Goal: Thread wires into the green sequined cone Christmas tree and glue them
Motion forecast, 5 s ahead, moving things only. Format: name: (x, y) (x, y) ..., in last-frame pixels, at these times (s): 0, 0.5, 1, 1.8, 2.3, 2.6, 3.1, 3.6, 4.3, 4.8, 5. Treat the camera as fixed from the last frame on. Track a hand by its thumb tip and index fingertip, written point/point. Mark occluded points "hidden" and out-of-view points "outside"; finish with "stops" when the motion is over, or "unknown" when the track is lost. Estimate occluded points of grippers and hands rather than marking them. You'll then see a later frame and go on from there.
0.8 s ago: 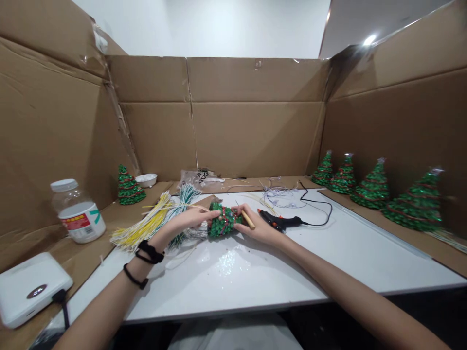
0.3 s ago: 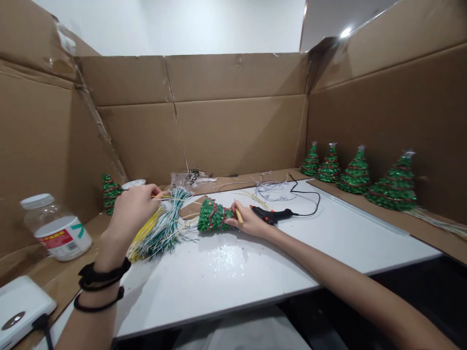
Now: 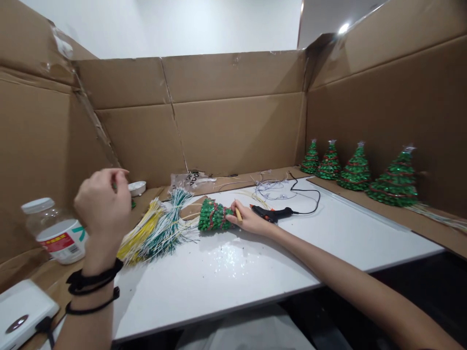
wooden-handled awl: (238, 213) (251, 197) (248, 216) stops
thin beige wire: hidden hidden hidden (226, 184) (214, 163) (204, 178) (206, 175) (211, 182) (209, 198) stops
left hand: (130, 178)/(133, 177) (213, 214)/(210, 217) (206, 222)/(201, 224) (201, 202)/(202, 202) (212, 145)/(214, 139) (207, 136)/(214, 143) (224, 147)/(225, 157) (223, 142)/(222, 149) (218, 152)/(225, 160) (217, 151)/(223, 160) (218, 154)/(222, 165)
right hand: (228, 218)/(234, 214) (245, 194)/(244, 193) (253, 205)/(241, 202) (232, 190)/(234, 186) (220, 137)/(220, 142) (211, 135)/(214, 140) (214, 136)/(219, 143) (216, 132)/(221, 138) (221, 139)/(222, 153) (219, 141)/(224, 155) (220, 146)/(226, 159)

